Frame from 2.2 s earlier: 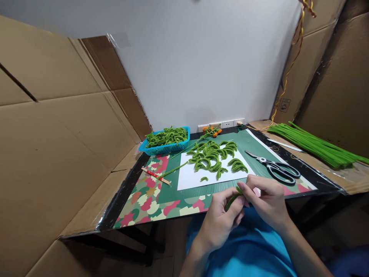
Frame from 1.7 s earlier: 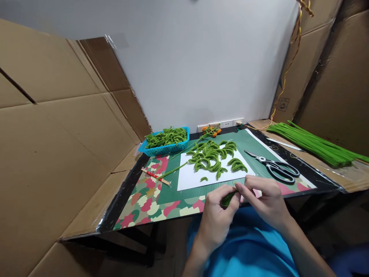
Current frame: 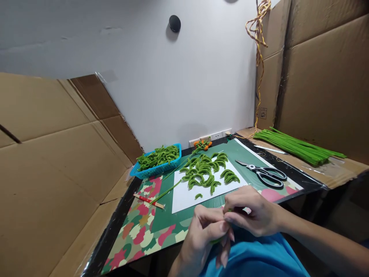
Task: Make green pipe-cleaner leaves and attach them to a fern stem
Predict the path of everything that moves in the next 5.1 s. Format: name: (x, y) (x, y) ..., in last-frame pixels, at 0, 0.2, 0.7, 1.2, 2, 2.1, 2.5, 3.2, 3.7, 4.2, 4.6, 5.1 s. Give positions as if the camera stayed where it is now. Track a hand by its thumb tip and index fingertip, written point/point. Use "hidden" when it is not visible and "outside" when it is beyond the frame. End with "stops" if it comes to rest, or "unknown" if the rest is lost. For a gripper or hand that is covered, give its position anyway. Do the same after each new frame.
green pipe-cleaner leaf: (216, 240) (212, 229) (211, 204) (211, 208) (210, 204) (210, 201) (212, 204) (215, 209) (215, 209) (215, 208) (216, 207) (218, 205)
left hand: (228, 223)/(231, 245) (227, 215)/(232, 232) (220, 201)/(225, 204) (225, 204)/(224, 210) (225, 203)/(227, 210) (225, 202)/(226, 210) (220, 207)/(228, 203) (228, 206)/(228, 214) (227, 204)/(230, 210) (226, 200)/(228, 210) (224, 203)/(229, 204) (222, 191)/(223, 199)
right hand: (225, 217)/(233, 225) (219, 207)/(235, 219) (221, 195)/(228, 205) (229, 205)/(232, 214) (229, 201)/(229, 209) (230, 201)/(229, 209) (218, 190)/(235, 204) (233, 206)/(234, 213) (223, 191)/(239, 202) (228, 199)/(233, 209) (221, 194)/(237, 202) (223, 190)/(225, 196)

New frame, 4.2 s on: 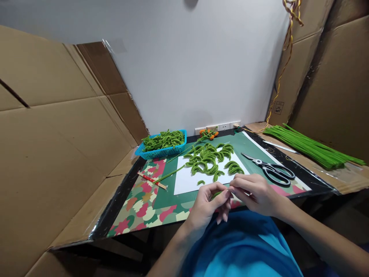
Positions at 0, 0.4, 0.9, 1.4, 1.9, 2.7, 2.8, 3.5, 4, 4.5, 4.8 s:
green pipe-cleaner leaf: (217, 195) (218, 194) (220, 192) (221, 191) (221, 193) (224, 192) (227, 189) (233, 185) (233, 186) (232, 184) (230, 184)
left hand: (230, 188)/(230, 198) (226, 191)/(230, 193) (226, 180)/(226, 187) (231, 185)/(229, 188) (232, 187)/(233, 191) (236, 187)/(236, 189) (237, 187)/(236, 188) (241, 188)/(240, 191) (239, 189)/(239, 195) (238, 187)/(238, 195) (237, 186)/(235, 195)
right hand: (232, 188)/(235, 198) (225, 182)/(239, 192) (227, 178)/(228, 184) (262, 162)/(258, 154) (235, 187)/(231, 191) (234, 181)/(238, 194) (238, 178)/(242, 190) (237, 175)/(231, 176) (233, 177)/(228, 175) (233, 181)/(226, 176) (234, 182)/(225, 178)

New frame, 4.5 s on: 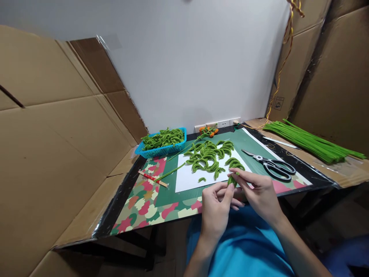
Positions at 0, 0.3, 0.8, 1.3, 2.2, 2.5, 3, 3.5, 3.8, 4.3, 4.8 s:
left hand: (239, 183)/(239, 191) (238, 182)/(236, 191) (236, 181)/(235, 188) (236, 182)/(228, 196) (229, 180)/(226, 180) (233, 183)/(228, 178) (241, 186)/(237, 189) (239, 185)/(237, 184) (234, 183)/(231, 182) (235, 184)/(233, 185) (233, 187)/(233, 186)
right hand: (234, 177)/(227, 172) (235, 178)/(225, 175) (236, 173)/(231, 161) (237, 183)/(226, 179) (239, 176)/(234, 176) (237, 178)/(235, 179) (237, 176)/(231, 176) (236, 176)/(232, 172) (236, 178)/(232, 178) stops

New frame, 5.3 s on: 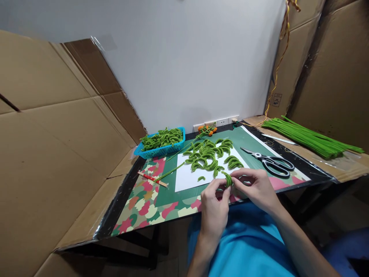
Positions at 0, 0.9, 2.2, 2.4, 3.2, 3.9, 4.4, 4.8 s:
green pipe-cleaner leaf: (228, 180) (223, 184) (225, 182) (224, 182) (221, 181) (223, 174) (224, 179) (230, 187)
left hand: (230, 186)/(232, 185) (219, 175)/(221, 180) (226, 173)/(224, 171) (224, 173)/(222, 171) (219, 171)/(215, 171) (227, 175)/(217, 164) (229, 182)/(219, 168) (228, 179)/(226, 173)
right hand: (231, 179)/(228, 179) (233, 183)/(225, 182) (231, 182)/(225, 181) (230, 183)/(224, 182) (229, 186)/(228, 186) (231, 176)/(229, 179) (231, 181)/(231, 185) (232, 177)/(233, 186)

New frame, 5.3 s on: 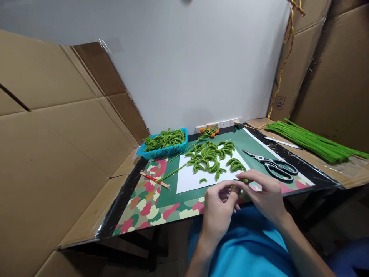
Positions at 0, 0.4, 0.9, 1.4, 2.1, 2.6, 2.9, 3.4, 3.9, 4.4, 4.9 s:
green pipe-cleaner leaf: (240, 183) (239, 183) (235, 184) (194, 171) (203, 177) stops
left hand: (241, 185)/(242, 185) (244, 187)/(244, 201) (239, 186)/(234, 206) (192, 176)/(192, 186) (202, 180)/(201, 177) (201, 178)/(203, 175) (202, 177)/(202, 175) (201, 178)/(202, 172) (206, 183)/(209, 179) (208, 184)/(212, 183) (209, 185)/(214, 183)
right hand: (238, 181)/(236, 179) (242, 179)/(235, 173) (244, 182)/(237, 176) (237, 179)/(233, 182) (237, 177)/(233, 180) (236, 178)/(233, 181) (236, 179)/(233, 183) (234, 178)/(232, 183) (232, 171)/(232, 176) (221, 180)/(217, 182) (222, 186)/(215, 187)

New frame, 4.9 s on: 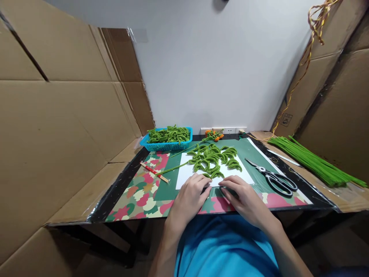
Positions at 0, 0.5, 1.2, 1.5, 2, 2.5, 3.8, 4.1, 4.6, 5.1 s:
long green pipe-cleaner stem: (172, 168) (172, 168) (172, 168) (175, 168) (180, 158) (186, 152) (199, 161) (201, 162) (205, 164) (211, 163)
black and white scissors: (270, 176) (270, 176) (270, 176) (270, 176) (269, 173) (271, 172) (261, 194) (261, 195) (259, 195) (268, 182)
left hand: (209, 186)/(214, 184) (211, 185)/(215, 185) (173, 168)/(175, 166) (163, 172)/(163, 175) (173, 173)/(170, 170) (195, 171)/(189, 172) (198, 177)/(196, 181) (199, 178)/(197, 183) (196, 178)/(197, 188) (193, 178)/(194, 185)
right hand: (223, 189)/(216, 188) (224, 191)/(218, 194) (227, 193)/(220, 196) (235, 191)/(229, 190) (266, 173)/(264, 169) (276, 175)/(275, 167) (265, 179)/(254, 179) (276, 190)/(258, 183) (267, 195)/(262, 192) (262, 184)/(267, 169)

